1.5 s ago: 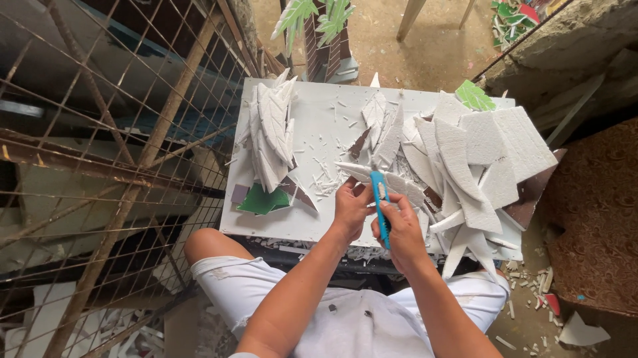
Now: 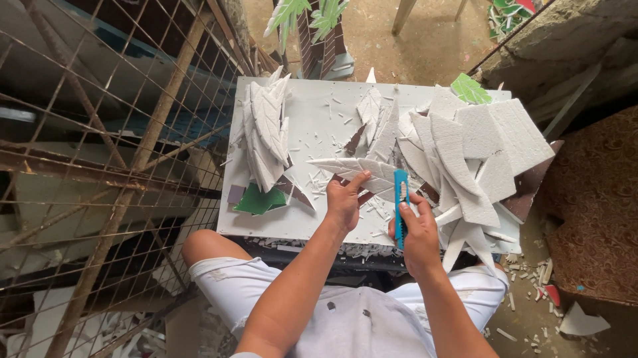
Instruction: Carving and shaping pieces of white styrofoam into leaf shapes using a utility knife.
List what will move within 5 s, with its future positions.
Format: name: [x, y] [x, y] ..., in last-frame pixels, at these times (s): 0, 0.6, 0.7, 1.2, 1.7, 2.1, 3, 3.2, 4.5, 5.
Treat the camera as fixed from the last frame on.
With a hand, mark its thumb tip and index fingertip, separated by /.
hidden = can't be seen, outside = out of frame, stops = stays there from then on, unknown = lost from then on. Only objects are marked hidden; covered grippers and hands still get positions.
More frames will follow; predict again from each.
blue utility knife: [401, 202] [388, 221] [388, 213] [386, 210] [387, 211] [388, 210] [387, 211] [387, 209] [381, 204] [381, 204]
left hand: [372, 175]/[358, 168] [363, 169]/[350, 169] [369, 172]/[355, 166] [369, 173]/[357, 165] [370, 174]/[357, 166] [373, 175]/[360, 168] [375, 176]/[364, 170] [376, 178]/[364, 171] [374, 181]/[365, 176] [374, 181]/[366, 178]
right hand: [406, 202]/[403, 196] [389, 223]/[388, 219] [390, 214]/[388, 208] [389, 211]/[386, 205] [389, 211]/[386, 205] [390, 210]/[387, 205] [389, 211]/[387, 205] [388, 209]/[386, 203] [383, 205]/[380, 200] [382, 204]/[379, 199]

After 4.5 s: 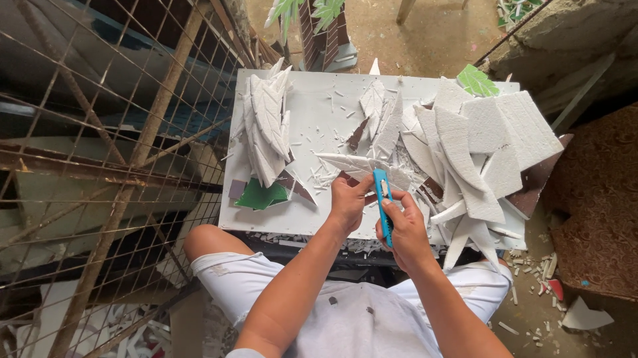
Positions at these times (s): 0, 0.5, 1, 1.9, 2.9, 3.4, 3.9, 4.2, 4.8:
blue utility knife: [384, 201] [383, 201] [431, 183] [425, 182] [387, 209] [388, 207] [387, 205] stops
carved white styrofoam leaf: [367, 169] [368, 168] [359, 169] [346, 162] stops
left hand: [377, 176]/[367, 171] [376, 177]/[368, 173] [371, 170]/[359, 163] [372, 168]/[355, 155] [377, 169]/[354, 159] [381, 168]/[358, 159] [380, 170]/[360, 159] stops
right hand: [385, 202]/[383, 197] [384, 201]/[381, 196] [426, 183]/[426, 181] [423, 183]/[416, 179] [388, 211]/[381, 197] [391, 209]/[382, 195] [389, 206]/[380, 192] stops

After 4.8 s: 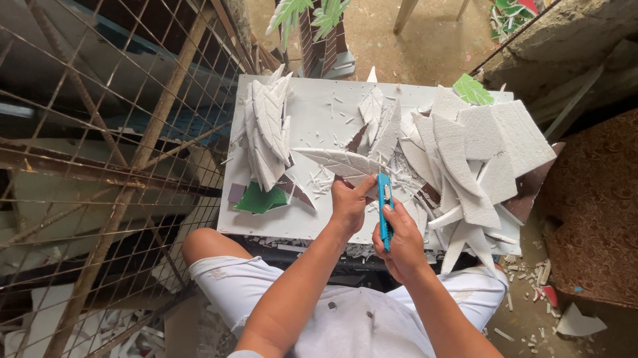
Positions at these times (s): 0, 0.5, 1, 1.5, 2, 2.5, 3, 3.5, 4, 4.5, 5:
blue utility knife: [385, 206] [383, 204] [385, 200] [383, 200] [422, 170] [405, 181] [410, 182] [424, 168] [421, 190] [426, 187] [416, 178]
carved white styrofoam leaf: [345, 164] [345, 164] [349, 165] [352, 166] [359, 171] [361, 174] [383, 184] [384, 201] [351, 174] [344, 158] [345, 161]
left hand: [378, 179]/[362, 167] [380, 181]/[364, 169] [378, 187]/[366, 176] [380, 188]/[368, 175] [382, 180]/[369, 169] [383, 182]/[368, 171] [382, 185]/[381, 170] [378, 195]/[377, 181] [350, 171]/[345, 163] [355, 172]/[335, 162] [375, 170]/[357, 163]
right hand: [386, 207]/[376, 194] [383, 205]/[375, 193] [387, 200]/[373, 197] [388, 201]/[375, 198] [405, 177]/[410, 175] [382, 190]/[394, 188] [390, 200]/[405, 190] [406, 184]/[415, 175] [420, 199]/[415, 189] [425, 188]/[419, 185] [416, 178]/[410, 175]

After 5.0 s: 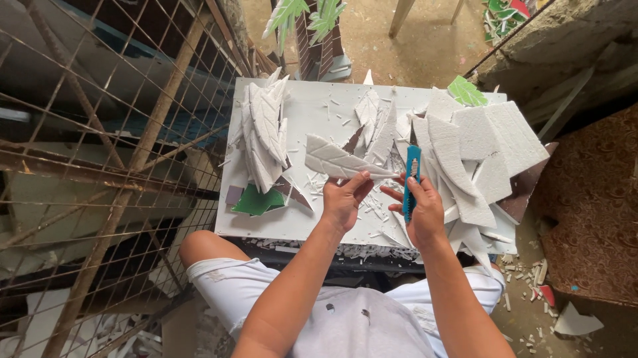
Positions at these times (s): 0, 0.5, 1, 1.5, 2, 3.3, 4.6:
blue utility knife: [412, 178] [387, 214] [384, 216] [388, 216] [392, 204] [376, 194] [378, 194]
carved white styrofoam leaf: [341, 162] [332, 164] [331, 163] [332, 162] [333, 164] [330, 165] [326, 162]
right hand: [412, 178]/[406, 175] [388, 213]/[388, 207] [386, 214]/[384, 209] [389, 214]/[386, 209] [391, 214]/[392, 191] [381, 210]/[379, 186] [384, 219]/[379, 189]

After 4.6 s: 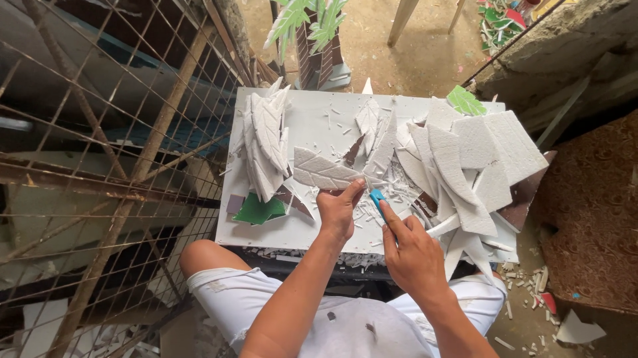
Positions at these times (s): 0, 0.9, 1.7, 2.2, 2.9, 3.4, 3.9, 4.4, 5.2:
blue utility knife: [381, 205] [385, 204] [413, 196] [396, 203] [362, 208] [366, 207] [368, 205] stops
carved white styrofoam leaf: [328, 172] [323, 171] [322, 171] [325, 175] [335, 177] stops
left hand: [364, 180]/[361, 181] [363, 181]/[344, 173] [360, 180]/[341, 174] [350, 177]/[340, 178] [348, 179]/[342, 184] stops
right hand: [387, 230]/[382, 200] [393, 224]/[386, 199] [414, 215]/[412, 188] [397, 217]/[396, 192] [366, 228]/[362, 202] [373, 228]/[368, 201] [375, 222]/[369, 197] stops

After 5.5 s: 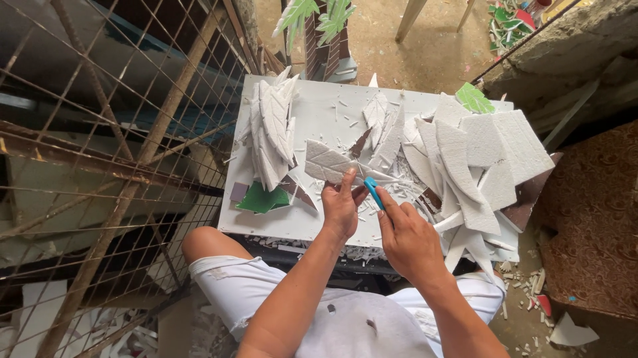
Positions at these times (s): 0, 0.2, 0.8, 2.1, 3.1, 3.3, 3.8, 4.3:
blue utility knife: [375, 195] [375, 193] [377, 194] [402, 197] [365, 198] stops
carved white styrofoam leaf: [341, 166] [342, 167] [339, 166] [345, 171] [359, 174] stops
right hand: [382, 211]/[378, 187] [382, 211]/[378, 187] [383, 210]/[379, 186] [402, 210]/[403, 186] [368, 215]/[367, 188] stops

